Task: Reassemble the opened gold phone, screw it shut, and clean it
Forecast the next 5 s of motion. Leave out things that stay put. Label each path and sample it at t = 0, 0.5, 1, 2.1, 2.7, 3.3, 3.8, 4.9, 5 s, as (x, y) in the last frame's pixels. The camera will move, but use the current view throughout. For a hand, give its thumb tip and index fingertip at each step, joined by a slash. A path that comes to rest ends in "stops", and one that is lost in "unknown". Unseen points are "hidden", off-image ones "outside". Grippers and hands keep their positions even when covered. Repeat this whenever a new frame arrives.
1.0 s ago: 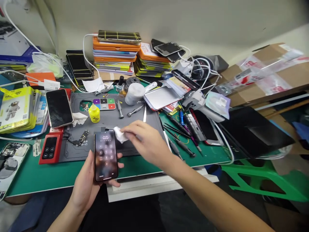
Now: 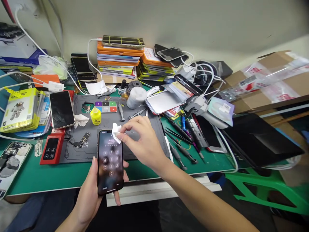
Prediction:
gold phone: (110, 162) (118, 168) (109, 159) (118, 161) (114, 146) (120, 152) (113, 139) (120, 152) (121, 151)
white cleaning wipe: (116, 133) (108, 134) (117, 160) (126, 126) (116, 176) (117, 129) (107, 156) (130, 130) (132, 133)
left hand: (100, 157)/(123, 159) (109, 157)/(126, 157) (98, 154)/(109, 151) (106, 153)/(126, 154) (101, 143)/(121, 141) (97, 145)/(124, 144) (96, 156)/(119, 145) (107, 142)/(114, 133) (116, 140)/(115, 132)
right hand: (115, 143)/(117, 144) (110, 139)/(113, 138) (118, 158)/(121, 158) (129, 129)/(130, 130) (119, 169)/(120, 169) (117, 139)/(118, 138) (110, 151)/(110, 152) (130, 131)/(131, 129) (130, 133)/(131, 133)

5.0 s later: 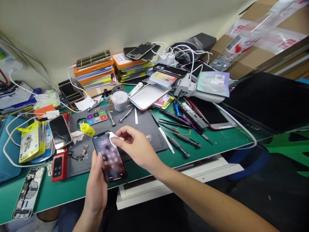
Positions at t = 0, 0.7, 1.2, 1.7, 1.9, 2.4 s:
gold phone: (110, 157) (112, 163) (98, 165) (101, 170) (92, 162) (92, 170)
white cleaning wipe: (113, 139) (106, 130) (101, 147) (94, 148) (98, 189) (106, 143)
left hand: (100, 149)/(104, 141) (118, 157)/(118, 147) (91, 162)/(93, 133) (88, 161)/(91, 144) (85, 153)/(105, 132) (79, 169)/(105, 134)
right hand: (110, 140)/(114, 138) (102, 132)/(108, 132) (99, 142)/(103, 143) (98, 149)/(92, 153) (103, 174)/(98, 177) (107, 139)/(105, 143)

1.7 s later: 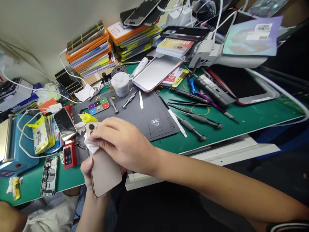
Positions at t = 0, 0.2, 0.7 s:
gold phone: (103, 161) (92, 155) (92, 164)
white cleaning wipe: (90, 142) (99, 181) (102, 136)
left hand: (88, 154)/(91, 137) (83, 148)/(104, 123) (75, 164)/(104, 125)
right hand: (94, 143)/(90, 146) (103, 166)/(99, 169) (103, 132)/(102, 135)

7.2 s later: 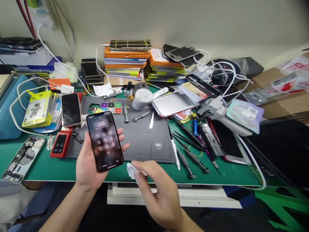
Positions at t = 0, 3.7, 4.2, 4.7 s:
gold phone: (105, 141) (128, 168) (119, 171) (115, 172)
white cleaning wipe: (132, 171) (146, 129) stops
right hand: (136, 171)/(129, 164) (127, 141)/(122, 136) (126, 144)/(124, 135) (129, 145)/(123, 137)

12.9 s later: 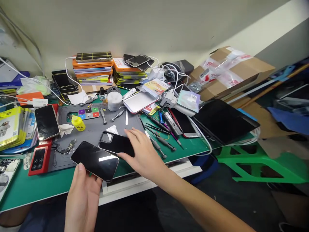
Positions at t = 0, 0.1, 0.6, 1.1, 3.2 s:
gold phone: (95, 160) (100, 160) (126, 149) (118, 148) (237, 176)
black phone case: (117, 144) (117, 144) (117, 144) (115, 146) (252, 179)
left hand: (86, 159)/(86, 149) (92, 159)/(90, 149) (107, 161)/(107, 159) (114, 153)/(107, 138) (223, 183)/(177, 143)
right hand: (120, 153)/(124, 132) (118, 168)/(123, 138) (134, 158)/(128, 139) (125, 158)/(121, 137) outside/(298, 199)

